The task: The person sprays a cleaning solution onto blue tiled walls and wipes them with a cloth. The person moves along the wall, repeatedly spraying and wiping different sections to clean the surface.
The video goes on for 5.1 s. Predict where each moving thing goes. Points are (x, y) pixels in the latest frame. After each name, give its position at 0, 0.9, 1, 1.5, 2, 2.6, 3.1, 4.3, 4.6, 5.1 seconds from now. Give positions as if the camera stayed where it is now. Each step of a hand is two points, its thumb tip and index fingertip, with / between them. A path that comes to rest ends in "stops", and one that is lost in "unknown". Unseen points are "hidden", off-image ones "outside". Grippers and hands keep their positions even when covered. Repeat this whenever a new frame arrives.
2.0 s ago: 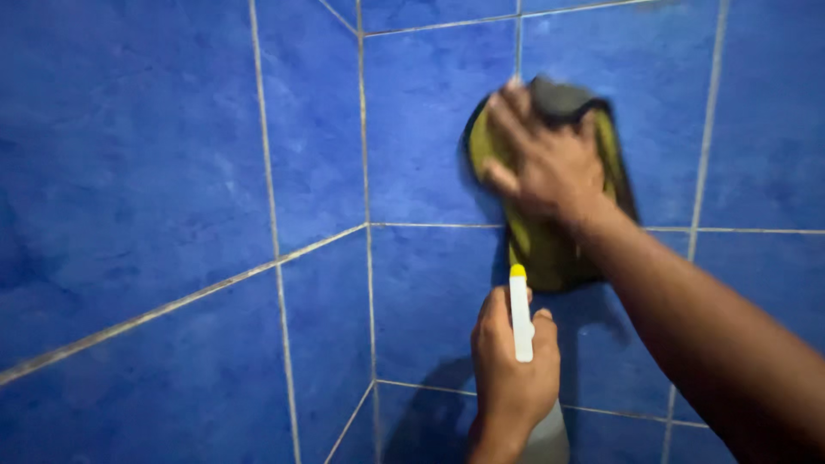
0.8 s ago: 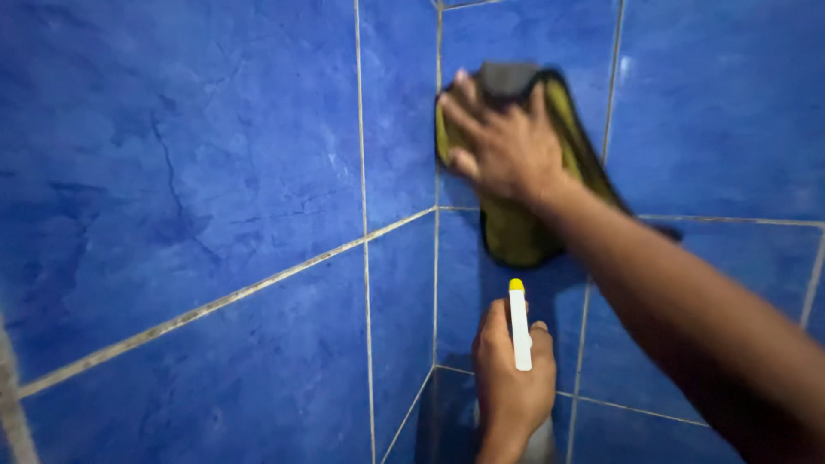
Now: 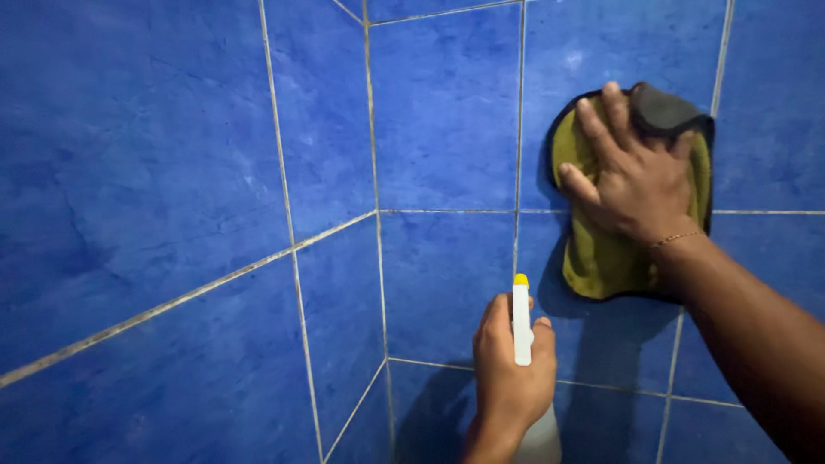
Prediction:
yellow-green and gray cloth: (629, 193) (602, 206) (619, 208) (634, 215) (639, 205) (668, 257) (600, 266) (615, 176) (627, 251) (620, 192)
white spray bottle with yellow nozzle: (528, 384) (575, 420) (580, 415) (602, 381) (612, 307) (639, 284) (649, 280) outside outside outside
left hand: (541, 321)/(532, 309) (599, 337)/(575, 321) (607, 329)/(582, 312) (622, 298)/(597, 292) (658, 229)/(641, 221) (647, 197)/(653, 182) (691, 211)/(667, 168) (666, 93)/(635, 34) (668, 182)/(654, 129) (655, 114)/(648, 54)
right hand: (565, 169)/(584, 102) (535, 177)/(562, 109) (548, 182)/(572, 115) (564, 192)/(591, 125) (587, 174)/(598, 135) (693, 187)/(695, 152) (634, 248)/(678, 188) outside outside/(818, 341) outside

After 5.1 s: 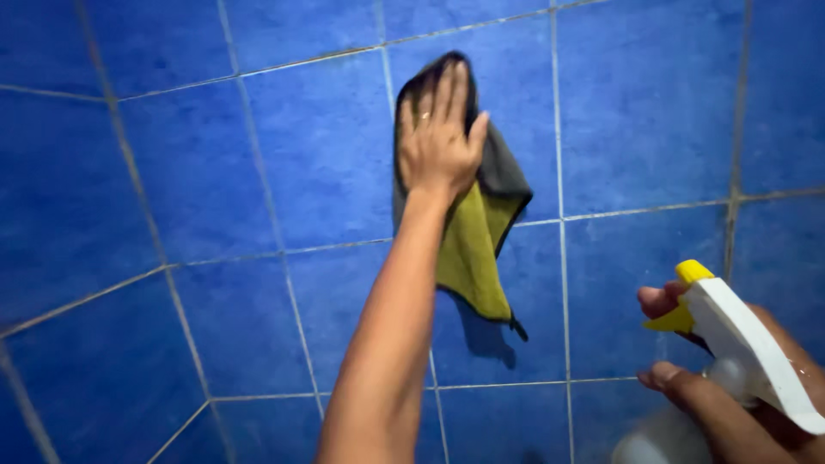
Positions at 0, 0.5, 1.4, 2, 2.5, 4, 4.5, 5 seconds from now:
yellow-green and gray cloth: (467, 193) (461, 285) (538, 252) (535, 238) (543, 212) (451, 163) (499, 288) (493, 145)
white spray bottle with yellow nozzle: (712, 393) (668, 439) (710, 460) (643, 334) (627, 300) (723, 452) (594, 397) (625, 377)
left hand: (483, 118)/(460, 65) (485, 258)/(506, 195) (527, 177)/(533, 150) (561, 225)/(544, 146) (558, 185)/(555, 118) (451, 130)/(414, 63) (513, 280)/(529, 210) (487, 107)/(436, 49)
right hand: (665, 366)/(679, 284) (628, 422)/(638, 346) (659, 437)/(670, 362) (620, 274)/(622, 226) (619, 237)/(628, 218) (699, 391)/(696, 321) (574, 355)/(571, 293) (605, 328)/(608, 266)

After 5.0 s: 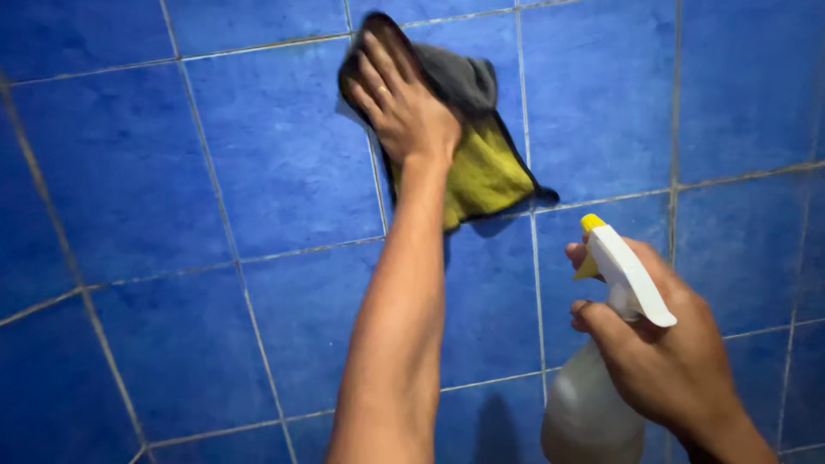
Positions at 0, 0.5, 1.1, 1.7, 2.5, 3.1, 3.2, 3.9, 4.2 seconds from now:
yellow-green and gray cloth: (451, 131) (481, 269) (480, 178) (476, 154) (482, 149) (518, 259) (525, 292) (487, 205) (475, 215)
white spray bottle with yellow nozzle: (606, 354) (572, 374) (611, 345) (595, 317) (631, 329) (639, 361) (637, 367) (688, 338) (687, 393)
left hand: (442, 91)/(386, 28) (494, 247)/(501, 175) (490, 151)/(473, 84) (480, 135)/(470, 53) (495, 135)/(482, 53) (522, 245)/(530, 177) (537, 281)/(544, 214) (486, 182)/(491, 111) (474, 194)/(478, 125)
right hand: (583, 307)/(579, 244) (549, 332)/(544, 276) (593, 300)/(594, 234) (571, 264)/(566, 206) (607, 282)/(599, 232) (616, 316)/(605, 263) (614, 327)/(604, 276) (673, 289)/(671, 245) (659, 353)/(654, 300)

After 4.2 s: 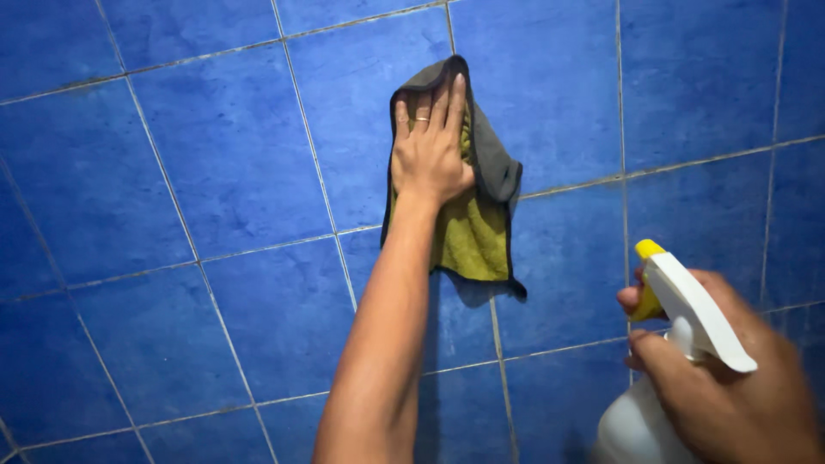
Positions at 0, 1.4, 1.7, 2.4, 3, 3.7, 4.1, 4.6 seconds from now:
yellow-green and gray cloth: (458, 178) (454, 107) (517, 199) (333, 151) (368, 96) (133, 83) (98, 106) outside
white spray bottle with yellow nozzle: (664, 380) (569, 300) (549, 314) (535, 349) (436, 239) (318, 239) (272, 228) outside
left hand: (459, 155)/(454, 74) (461, 69)/outside (533, 196)/(534, 112) (331, 125)/(274, 57) (387, 105)/outside (170, 58)/outside (58, 46)/outside unknown
right hand: (636, 334)/(640, 273) (547, 247)/(543, 196) (541, 265)/(549, 209) (516, 323)/(526, 264) (406, 233)/(424, 145) (275, 261)/(286, 203) (219, 253)/(226, 200) outside

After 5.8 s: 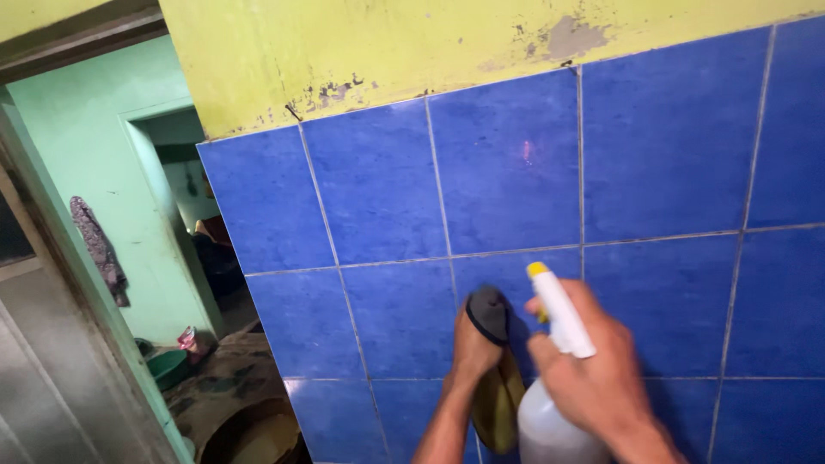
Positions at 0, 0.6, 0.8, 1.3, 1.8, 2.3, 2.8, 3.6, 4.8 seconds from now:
yellow-green and gray cloth: (495, 361) (542, 434) (603, 448) (688, 453) (689, 423) (723, 161) (599, 143) (536, 145) (813, 69)
white spray bottle with yellow nozzle: (557, 376) (680, 415) (668, 418) (667, 348) (698, 283) (557, 227) (506, 207) (470, 219) (583, 207)
left hand: (501, 314)/(499, 307) (543, 441)/(555, 394) outside/(644, 396) (715, 367)/(671, 347) (744, 293)/(684, 277) (583, 213)/(550, 196) (526, 190)/(496, 166) (481, 209)/(475, 190) (606, 196)/(593, 168)
right hand: (540, 332)/(539, 294) (673, 359)/(699, 307) (652, 365)/(676, 315) (688, 405)/(718, 399) (690, 372)/(684, 369) (667, 179)/(675, 163) (545, 192)/(545, 133) (486, 192)/(490, 139) (716, 67)/(791, 4)

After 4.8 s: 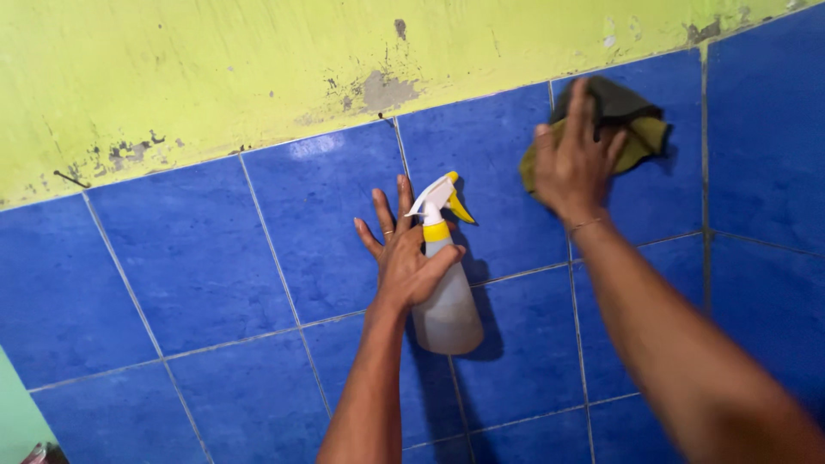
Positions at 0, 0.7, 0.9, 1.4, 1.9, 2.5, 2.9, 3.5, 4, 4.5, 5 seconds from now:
yellow-green and gray cloth: (603, 133) (597, 161) (497, 189) (615, 176) (589, 194) (515, 246) (638, 236) (584, 183) (542, 213) (554, 206) (554, 208)
white spray bottle with yellow nozzle: (442, 268) (435, 263) (429, 263) (429, 266) (422, 274) (428, 270) (427, 273) (429, 274) (433, 274) stops
left hand: (460, 256)/(448, 227) (450, 247)/(435, 218) (442, 249)/(433, 236) (447, 250)/(432, 241) (440, 263)/(430, 239) (448, 261)/(433, 217) (449, 267)/(441, 223) (452, 266)/(439, 227) (455, 262)/(443, 243) (458, 262)/(446, 247) (457, 264)/(445, 250)
right hand: (533, 131)/(576, 80) (527, 161)/(579, 112) (456, 222)/(463, 164) (554, 176)/(584, 147) (529, 201)/(563, 150) (472, 277)/(484, 223) (590, 205)/(649, 180) (527, 197)/(570, 167) (487, 236)/(505, 189) (497, 232)/(519, 188) (494, 230)/(518, 190)

